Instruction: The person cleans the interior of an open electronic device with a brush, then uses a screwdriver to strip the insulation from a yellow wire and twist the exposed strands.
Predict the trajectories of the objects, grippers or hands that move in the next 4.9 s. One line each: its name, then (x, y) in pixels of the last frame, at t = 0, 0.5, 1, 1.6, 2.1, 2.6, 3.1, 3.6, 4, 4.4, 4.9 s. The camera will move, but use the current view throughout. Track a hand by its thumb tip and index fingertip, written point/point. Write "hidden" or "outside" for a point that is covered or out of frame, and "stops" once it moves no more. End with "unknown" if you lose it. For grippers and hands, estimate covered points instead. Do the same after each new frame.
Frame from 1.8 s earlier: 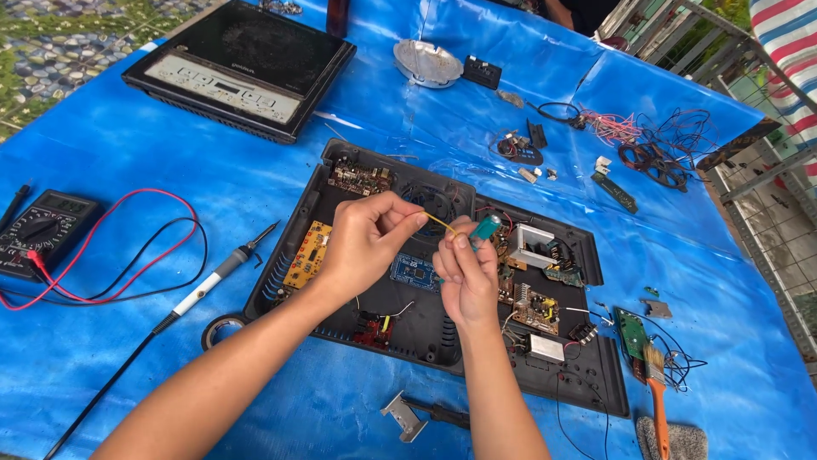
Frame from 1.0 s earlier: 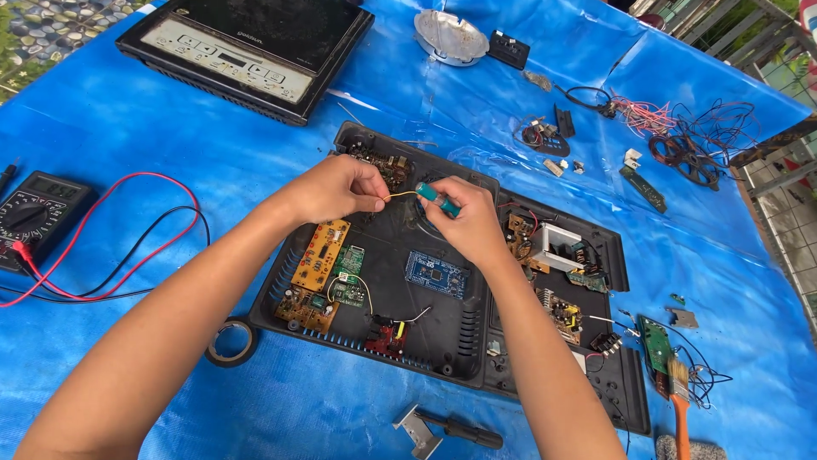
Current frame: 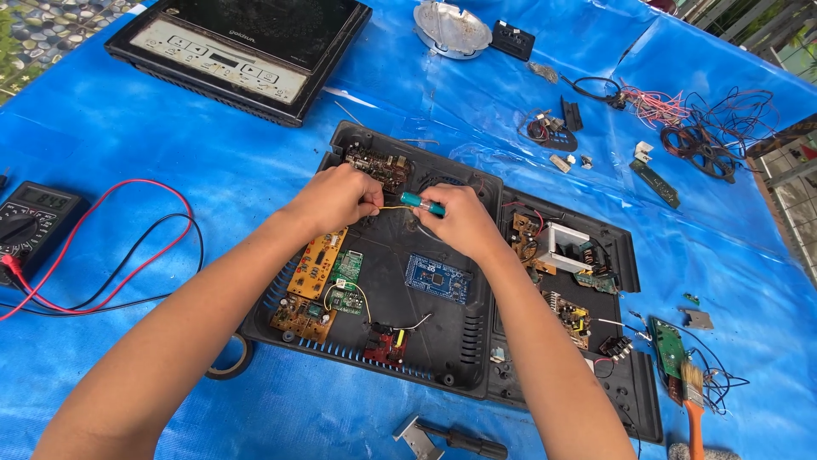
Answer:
teal screwdriver: (433, 207) (433, 209) (427, 208) (404, 206) (403, 203) (404, 205) (401, 205) (410, 207) (417, 202) (419, 200) (418, 207)
left hand: (372, 211)/(370, 212) (372, 215)/(368, 216) (368, 211)/(363, 213) (366, 205)/(365, 211) (366, 210)/(362, 215) stops
right hand: (419, 210)/(416, 209) (420, 212)/(417, 211) (412, 212)/(409, 206) (396, 209)/(394, 207) (395, 205)/(394, 204) (395, 208)/(396, 207) (394, 209)/(394, 210) (406, 211)/(404, 209) (413, 204)/(404, 198) (413, 206)/(406, 201) (414, 214)/(414, 212)

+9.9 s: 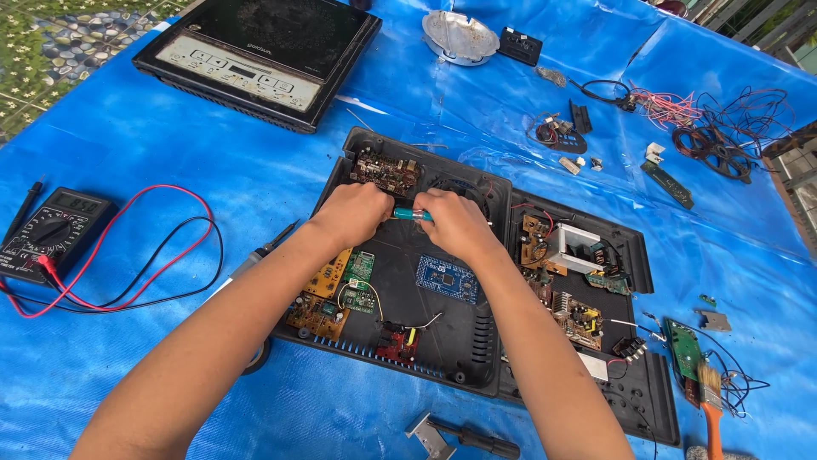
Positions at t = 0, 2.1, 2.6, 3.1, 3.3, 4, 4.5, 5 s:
teal screwdriver: (423, 216) hidden hidden hidden (686, 332) (599, 254) (581, 259) (564, 262)
left hand: (381, 217)/(375, 220) (368, 209)/(384, 201) (371, 215)/(385, 207) (381, 216)/(389, 208) (384, 215)/(387, 210) (364, 221)/(385, 206) (364, 220)/(383, 204) (367, 222)/(391, 205)

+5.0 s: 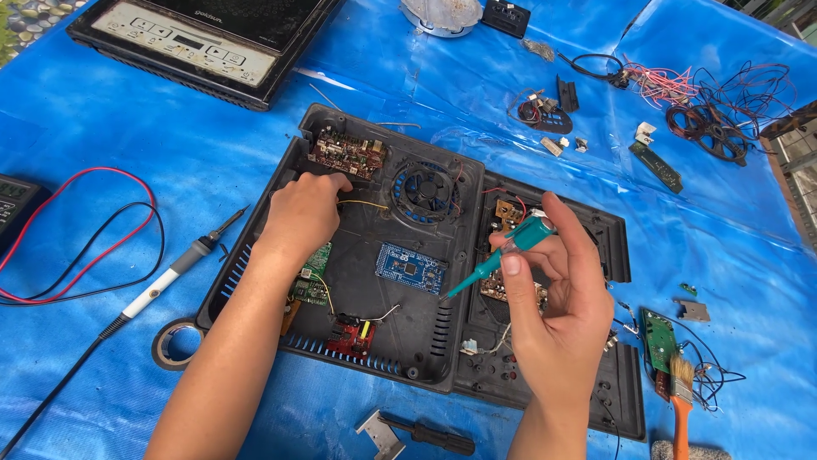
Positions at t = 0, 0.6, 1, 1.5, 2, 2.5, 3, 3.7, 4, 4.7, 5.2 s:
teal screwdriver: (499, 257) (494, 257) (492, 256) (435, 230) (407, 231) (397, 234) (416, 229) (419, 225) (416, 222) (412, 224) (408, 223)
left hand: (320, 207)/(347, 189) (317, 207)/(356, 194) (318, 209)/(354, 187) (324, 203)/(351, 184) (327, 201)/(350, 189) (328, 203)/(351, 194) (328, 205)/(352, 202) stops
right hand: (513, 257)/(548, 202) (508, 259)/(538, 204) (502, 260)/(530, 206) (452, 246)/(481, 233) (406, 246)/(425, 243) (401, 249)/(419, 247) (424, 238)/(440, 236) (426, 234)/(439, 229) (425, 233)/(429, 217) (416, 235)/(417, 222) (415, 237)/(416, 221)

